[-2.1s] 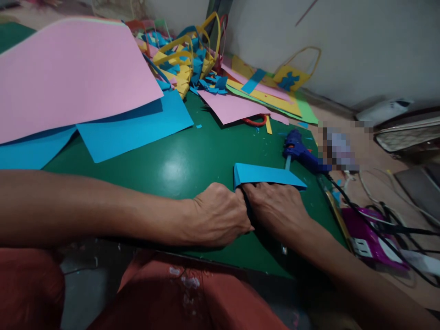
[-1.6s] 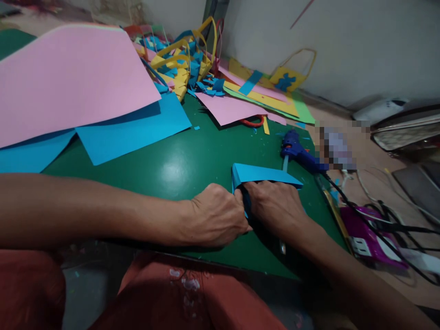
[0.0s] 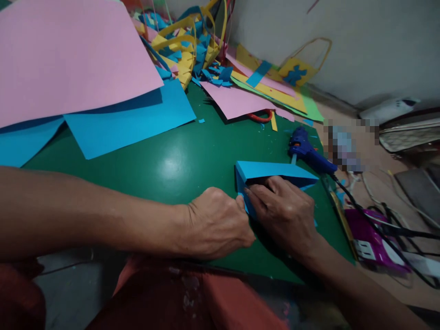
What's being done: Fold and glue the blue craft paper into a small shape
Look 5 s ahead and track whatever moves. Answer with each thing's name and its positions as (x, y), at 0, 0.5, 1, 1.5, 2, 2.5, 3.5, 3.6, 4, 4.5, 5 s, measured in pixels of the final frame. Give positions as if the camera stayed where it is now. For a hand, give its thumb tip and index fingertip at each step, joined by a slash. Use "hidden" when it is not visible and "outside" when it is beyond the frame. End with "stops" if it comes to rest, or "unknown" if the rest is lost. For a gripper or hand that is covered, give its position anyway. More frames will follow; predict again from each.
folded blue craft paper: (268, 179) (267, 178) (272, 178) (268, 178) (267, 177) (269, 185) (264, 176) (262, 175) (264, 173) (305, 191) (321, 212)
left hand: (244, 227)/(235, 212) (245, 229)/(232, 216) (253, 231)/(235, 212) (267, 221)/(267, 214) (279, 186)/(270, 192) (268, 186)/(258, 190) (243, 216)/(234, 198) (237, 209)/(231, 198) (239, 207)/(237, 198) (277, 173)/(288, 160) (291, 170)/(288, 159)
right hand: (249, 185)/(252, 196) (250, 186)/(250, 198) (252, 197)/(245, 199) (237, 212)/(239, 198) (242, 210)/(237, 200) (254, 215)/(237, 200) (245, 207)/(243, 190) (240, 210)/(242, 191) (255, 191)/(245, 194) (319, 196)/(313, 209) (338, 201)/(326, 210)

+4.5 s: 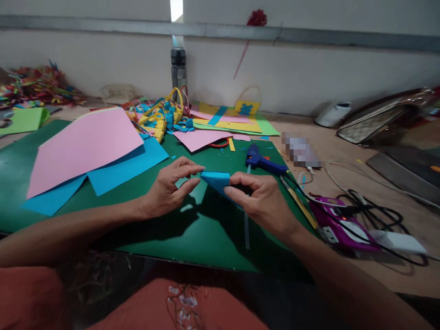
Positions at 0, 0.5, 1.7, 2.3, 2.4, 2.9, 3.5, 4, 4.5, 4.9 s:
folded blue craft paper: (219, 185) (228, 195) (231, 206) (233, 208) (235, 211) (237, 216) (236, 215) (238, 220) stops
left hand: (199, 178)/(206, 169) (203, 174)/(206, 169) (210, 187)/(217, 190) (214, 192)/(221, 192) (215, 194)/(224, 197) (220, 197)/(229, 193) (218, 202)/(229, 181) (219, 206)/(231, 183) (220, 208)/(234, 183) (218, 203)/(231, 183)
right hand: (226, 187)/(228, 196) (229, 186)/(230, 194) (224, 188)/(217, 192) (221, 192)/(216, 193) (220, 196)/(225, 202) (218, 205)/(221, 203) (219, 201)/(220, 207) (219, 203)/(226, 213) (219, 203)/(241, 215) (220, 201)/(230, 213)

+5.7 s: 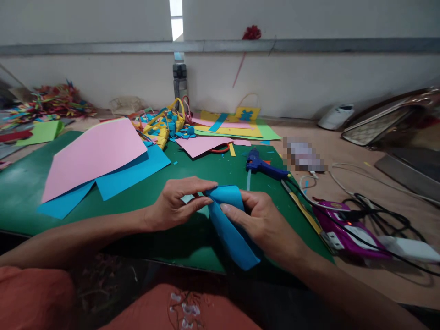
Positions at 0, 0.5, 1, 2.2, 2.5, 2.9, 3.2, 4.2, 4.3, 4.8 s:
folded blue craft paper: (230, 223) (227, 215) (223, 202) (213, 193) (213, 193) (215, 195) (215, 195) (216, 198) (216, 197) (213, 199)
left hand: (212, 200)/(219, 187) (211, 199)/(207, 195) (209, 196)/(203, 189) (191, 197)/(198, 196) (192, 196)/(196, 196) (193, 197)/(194, 196) (193, 196)/(193, 196) (190, 203)/(186, 205) (198, 223)/(190, 218) (211, 249)/(194, 219)
right hand: (219, 205)/(218, 212) (219, 206)/(219, 219) (216, 201)/(206, 201) (205, 203)/(203, 206) (205, 202)/(204, 207) (205, 205)/(205, 210) (207, 210)/(205, 214) (212, 213)/(211, 217) (211, 213)/(210, 216) (206, 213)/(206, 217)

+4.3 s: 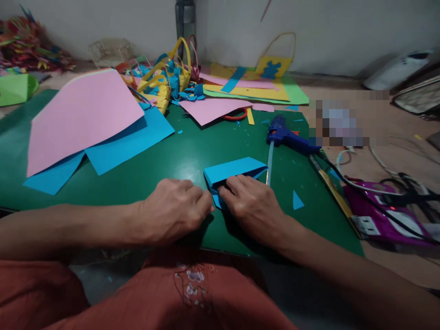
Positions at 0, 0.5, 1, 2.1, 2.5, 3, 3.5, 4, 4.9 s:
folded blue craft paper: (232, 175) (228, 177) (224, 179) (228, 173) (229, 172) (227, 171) (228, 175) (230, 179) (231, 175)
left hand: (212, 205)/(201, 198) (225, 231)/(205, 198) (224, 224)/(205, 190) (226, 224)/(206, 195) (229, 224)/(206, 198) (225, 221)/(207, 196) (225, 221)/(207, 197) (229, 230)/(212, 213) (209, 184)/(209, 160)
right hand: (225, 193)/(223, 196) (219, 193)/(219, 196) (233, 191)/(224, 189) (220, 190)/(219, 188) (222, 188)/(220, 188) (217, 186)/(218, 188) (221, 195)/(218, 193) (227, 201)/(225, 199) (237, 204)/(230, 205)

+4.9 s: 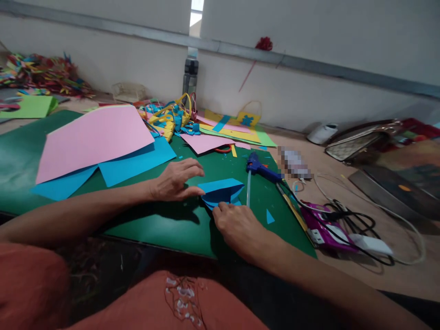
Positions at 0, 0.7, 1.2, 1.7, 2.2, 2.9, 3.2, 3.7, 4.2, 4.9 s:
folded blue craft paper: (221, 192) (208, 188) (221, 197) (233, 207) (229, 191) (219, 184) (219, 182) (231, 184) (234, 187) (229, 190)
left hand: (206, 197)/(205, 180) (207, 174)/(207, 172) (216, 171)/(205, 189) (225, 188)/(235, 183) (232, 211)/(228, 211) (228, 198)/(219, 206) (229, 198)/(219, 208) (232, 211)/(222, 216) (230, 214)/(228, 216) (232, 216)/(223, 218)
right hand: (224, 217)/(218, 219) (229, 184)/(222, 191) (229, 185)/(229, 198) (237, 202)/(233, 205) (228, 171)/(220, 161) (234, 200)/(233, 193) (232, 201)/(233, 195) (252, 201)/(237, 191) (248, 198)/(237, 197) (241, 201)/(234, 200)

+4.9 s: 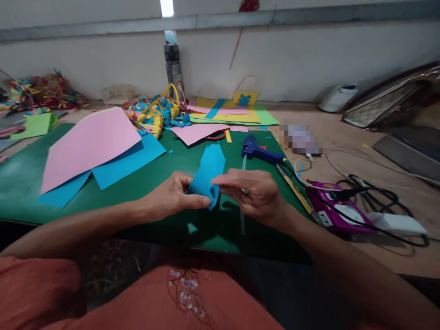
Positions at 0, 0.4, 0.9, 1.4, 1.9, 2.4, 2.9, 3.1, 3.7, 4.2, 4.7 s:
folded blue craft paper: (208, 177) (204, 173) (206, 175) (206, 176) (202, 181) (207, 194) (206, 194) (205, 192) (204, 190) (204, 182) (205, 183)
left hand: (213, 203)/(205, 207) (212, 200)/(200, 205) (210, 202)/(197, 204) (211, 203)/(199, 205) (209, 202)/(194, 207) (209, 213)/(197, 219) (208, 216)/(189, 215) (209, 222)/(183, 209) (210, 222)/(188, 210) (208, 214)/(194, 207) (208, 215)/(199, 207)
right hand: (219, 187)/(212, 186) (212, 181)/(211, 187) (214, 184)/(213, 188) (211, 185)/(214, 188) (211, 184)/(202, 179) (203, 180)/(205, 176) (201, 179)/(205, 176) (202, 177)/(206, 174) (204, 174)/(210, 173) (209, 171)/(215, 169) (202, 176)/(213, 171)

